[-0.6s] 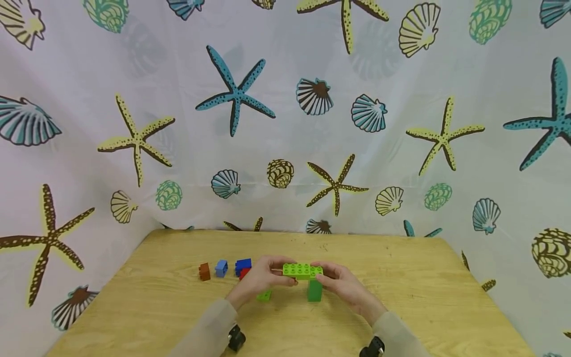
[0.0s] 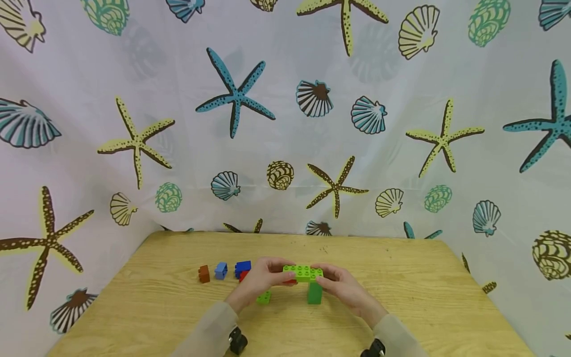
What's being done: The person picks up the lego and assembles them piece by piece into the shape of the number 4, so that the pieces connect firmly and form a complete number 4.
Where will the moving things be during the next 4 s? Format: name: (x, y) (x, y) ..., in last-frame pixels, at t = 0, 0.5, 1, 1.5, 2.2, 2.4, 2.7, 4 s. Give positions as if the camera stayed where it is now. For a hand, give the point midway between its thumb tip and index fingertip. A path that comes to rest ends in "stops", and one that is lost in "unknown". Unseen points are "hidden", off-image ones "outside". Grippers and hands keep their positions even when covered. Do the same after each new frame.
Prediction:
left hand: (281, 260) (281, 260) (280, 257) (281, 259) (280, 260) (278, 259) (272, 255) (255, 287)

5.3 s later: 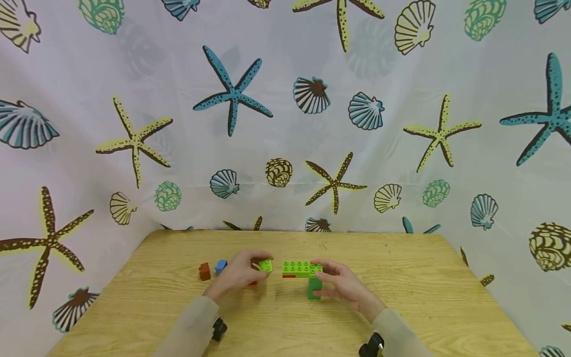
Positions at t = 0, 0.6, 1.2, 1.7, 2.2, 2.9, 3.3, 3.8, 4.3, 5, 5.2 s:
small lime green square lego plate: (265, 266) (273, 255) (282, 255) (295, 254) (306, 256) (315, 265) stops
left hand: (259, 257) (266, 247) (274, 246) (285, 246) (293, 248) (301, 257) stops

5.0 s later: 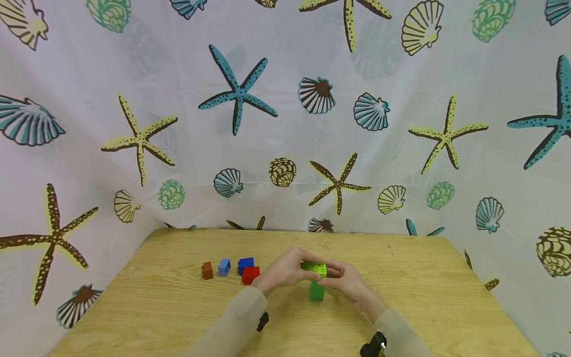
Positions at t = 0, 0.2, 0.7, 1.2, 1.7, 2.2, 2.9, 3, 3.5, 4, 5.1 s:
dark blue lego brick: (245, 264) (245, 264) (245, 264) (245, 264) (245, 264) (245, 264) (247, 262) (247, 262) (248, 261) (252, 252) (276, 246)
left hand: (304, 260) (306, 260) (291, 248) (268, 237) (250, 236) (236, 246) (235, 253) (236, 253) (239, 250) (244, 239) (268, 238)

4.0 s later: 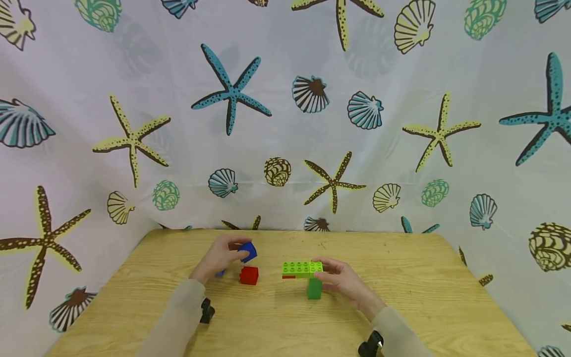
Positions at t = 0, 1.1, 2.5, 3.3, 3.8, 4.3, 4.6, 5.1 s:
dark blue lego brick: (247, 252) (271, 245) (304, 255) (313, 261) stops
left hand: (239, 239) (263, 238) (293, 245) (299, 253) stops

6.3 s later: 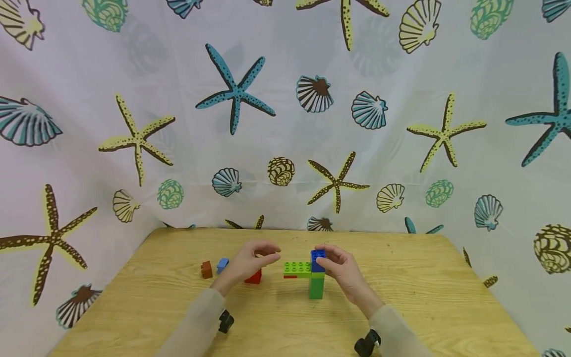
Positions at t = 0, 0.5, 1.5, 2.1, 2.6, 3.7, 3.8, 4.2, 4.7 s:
tall red lego brick: (254, 278) (254, 278) (255, 274) (259, 259) (263, 251) (285, 255) (285, 255) (289, 257) (289, 258)
left hand: (267, 246) (253, 258) (249, 262) (252, 248) (255, 243) (276, 248) (277, 248) stops

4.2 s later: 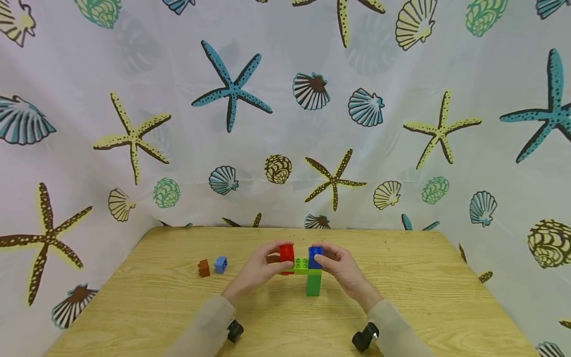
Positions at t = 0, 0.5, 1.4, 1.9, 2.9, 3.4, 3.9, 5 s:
left hand: (278, 246) (279, 246) (280, 242) (277, 243) (270, 242) (253, 243) (237, 247) (204, 253)

